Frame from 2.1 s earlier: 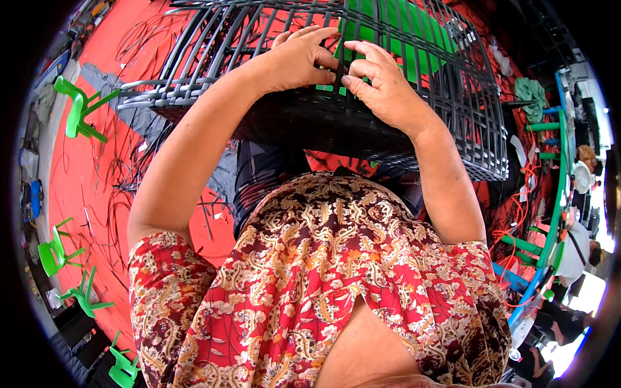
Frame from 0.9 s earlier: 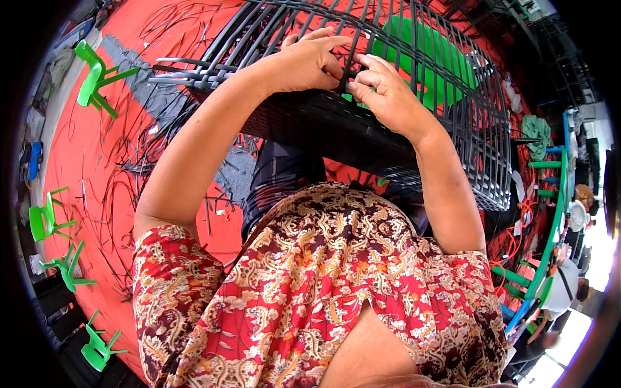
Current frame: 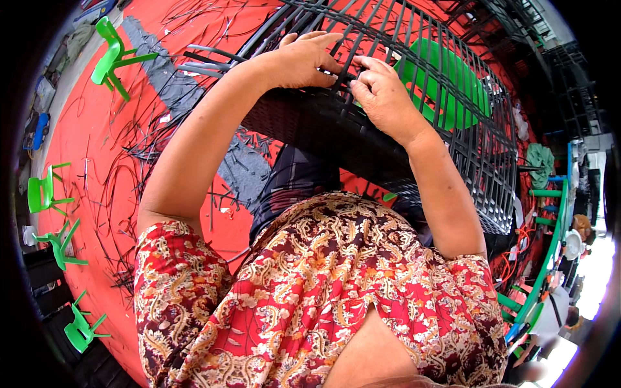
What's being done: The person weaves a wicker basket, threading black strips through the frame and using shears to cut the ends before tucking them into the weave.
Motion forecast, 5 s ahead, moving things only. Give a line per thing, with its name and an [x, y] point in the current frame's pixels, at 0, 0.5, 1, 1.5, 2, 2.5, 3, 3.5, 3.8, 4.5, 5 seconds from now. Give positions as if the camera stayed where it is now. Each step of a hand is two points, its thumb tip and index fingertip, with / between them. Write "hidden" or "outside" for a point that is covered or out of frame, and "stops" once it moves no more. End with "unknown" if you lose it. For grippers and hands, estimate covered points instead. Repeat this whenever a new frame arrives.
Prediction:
black weaving strip: [346, 76] [346, 71] [314, 64] [323, 67] [323, 69] [324, 68] [291, 51] [301, 64] [296, 64] [264, 52] [278, 48]
left hand: [327, 81]/[337, 73] [329, 73]/[328, 74] [286, 61]/[296, 54] [304, 66]/[313, 62] [308, 77]/[310, 74] [306, 79]/[309, 78] [280, 55]/[280, 54] [285, 68]/[294, 60] [283, 70]/[291, 63] [251, 58]/[251, 54] [273, 55]/[256, 50]
right hand: [355, 83]/[357, 85] [354, 70]/[359, 67] [333, 67]/[340, 77] [333, 74]/[335, 79] [328, 78]/[337, 82] [328, 78]/[337, 78] [296, 59]/[299, 54] [312, 63]/[310, 76] [299, 68]/[306, 70] [279, 54]/[279, 43] [285, 43]/[281, 59]

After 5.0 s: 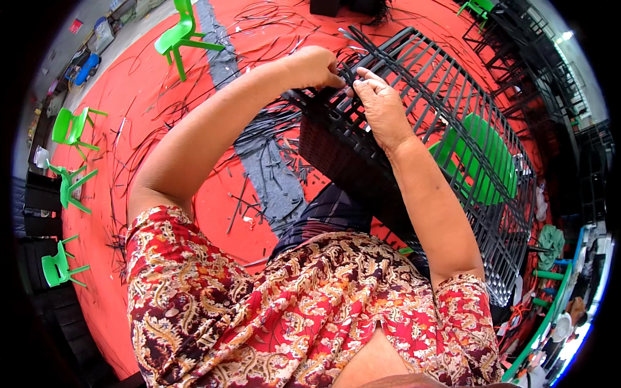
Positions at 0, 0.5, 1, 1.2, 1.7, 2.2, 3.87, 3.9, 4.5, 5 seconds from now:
black wicker basket frame: [422, 157] [419, 159] [420, 153] [418, 153] [418, 157] [416, 158] [421, 189] [421, 189] [406, 168] [414, 170]
black weaving strip: [347, 84] [344, 83] [338, 88] [328, 88] [322, 89] [320, 90] [400, 177] [399, 177] [390, 164] [399, 160]
left hand: [340, 89]/[326, 79] [332, 90]/[321, 85] [329, 91]/[323, 81] [329, 85]/[323, 80] [322, 93]/[328, 89] [319, 90]/[321, 87] [272, 75]/[274, 76] [272, 75]/[274, 76] [284, 74]/[279, 77] [295, 55]/[290, 59]
right hand: [357, 82]/[348, 95] [356, 84]/[350, 97] [352, 86]/[348, 95] [343, 88]/[339, 93] [332, 92]/[333, 88] [333, 94]/[339, 93] [508, 272]/[507, 268] [507, 271]/[506, 267] [508, 268]/[508, 268] [516, 248]/[515, 246]

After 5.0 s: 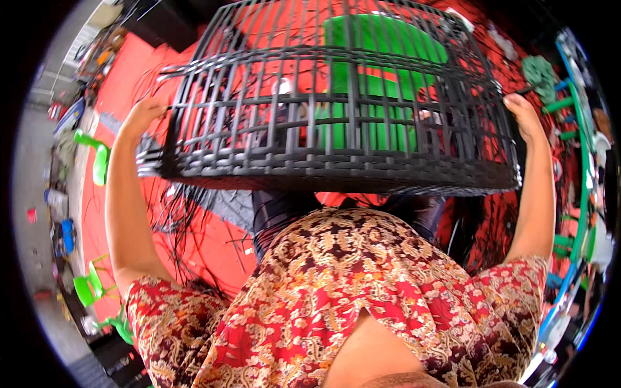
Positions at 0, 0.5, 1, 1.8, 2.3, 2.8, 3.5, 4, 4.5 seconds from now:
black wicker basket frame: [335, 107] [345, 104] [335, 94] [326, 97] [361, 96] [367, 97] [345, 101] [321, 108] [310, 111]
left hand: [164, 108]/[164, 113] [196, 90]/[196, 59] [271, 68]/[272, 48] [240, 63]/[247, 45] [230, 62]/[233, 49] [234, 73]/[239, 56] [248, 84]/[246, 66] [268, 136]/[263, 131] [226, 139]/[218, 123]
right hand: [506, 101]/[503, 100] [473, 94]/[478, 61] [420, 75]/[414, 52] [431, 74]/[432, 61] [530, 78]/[527, 70] [494, 104]/[491, 79] [458, 121]/[462, 102] [446, 171]/[456, 138] [389, 172]/[401, 125]

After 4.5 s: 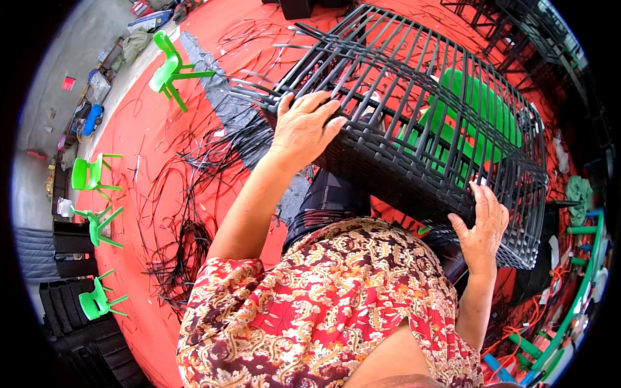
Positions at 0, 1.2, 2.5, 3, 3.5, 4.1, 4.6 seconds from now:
black wicker basket frame: [412, 136] [411, 138] [429, 133] [444, 150] [429, 131] [416, 114] [418, 116]
left hand: [342, 119]/[339, 101] [308, 90]/[300, 76] [314, 55]/[296, 41] [341, 46]/[335, 46] [351, 60]/[347, 54] [358, 97]/[355, 88] [355, 93]/[353, 82]
right hand: [452, 216]/[477, 185] [507, 248]/[527, 230] [508, 250]/[527, 234] [512, 232]/[530, 217] [477, 309]/[473, 305] [507, 251]/[510, 251] [511, 200]/[511, 196]

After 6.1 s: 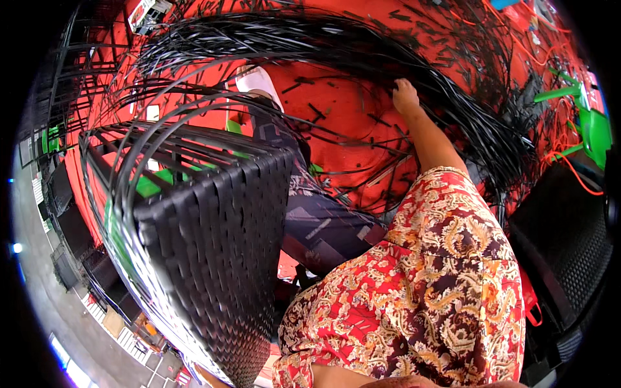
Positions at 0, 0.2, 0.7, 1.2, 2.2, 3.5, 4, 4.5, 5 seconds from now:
black wicker basket frame: [199, 242] [213, 259] [214, 251] [203, 206] [216, 181] [225, 196] stops
pair of long black strips: hidden hidden [393, 84] [391, 56] [425, 30] [309, 161] [295, 230] [306, 227] [303, 232]
left hand: [198, 324]/[191, 318] [199, 333]/[192, 328] [196, 336]/[189, 331] [188, 330]/[182, 326] [183, 313]/[178, 309] [246, 251]/[256, 243] [309, 232]/[319, 230] [266, 235]/[282, 213] [287, 226]/[309, 212]
right hand: [394, 90]/[395, 81] [393, 88]/[395, 76] [390, 85]/[395, 83] [393, 54]/[395, 58] [425, 25]/[422, 30] [462, 158]/[463, 154] [275, 230]/[275, 228] [336, 223]/[344, 224] [317, 216]/[305, 200]

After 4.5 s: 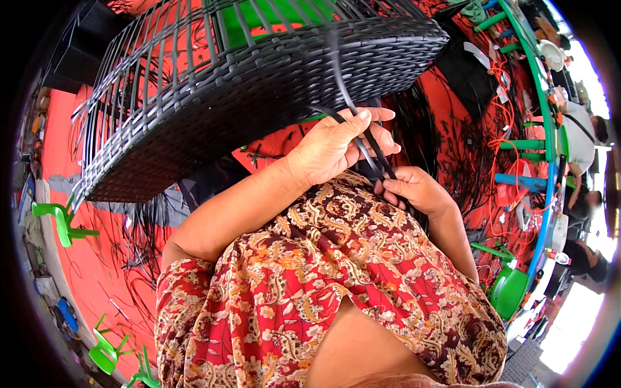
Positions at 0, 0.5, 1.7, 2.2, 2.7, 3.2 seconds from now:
black wicker basket frame: [243, 87] [243, 87] [243, 87] [243, 87] [243, 87] [288, 51]
pair of long black strips: [372, 155] [371, 155] [375, 124] [378, 134] [469, 50] [437, 18]
left hand: [364, 111]/[389, 118] [380, 130]/[398, 146] [376, 130]/[379, 126] [374, 132]/[373, 131] [404, 20]/[401, 14] [394, 4]/[399, 1]
right hand: [385, 183]/[378, 194] [414, 152]/[403, 135] [378, 131]/[370, 137] [383, 141]/[374, 141] [475, 59]/[467, 70] [444, 21]/[441, 30]

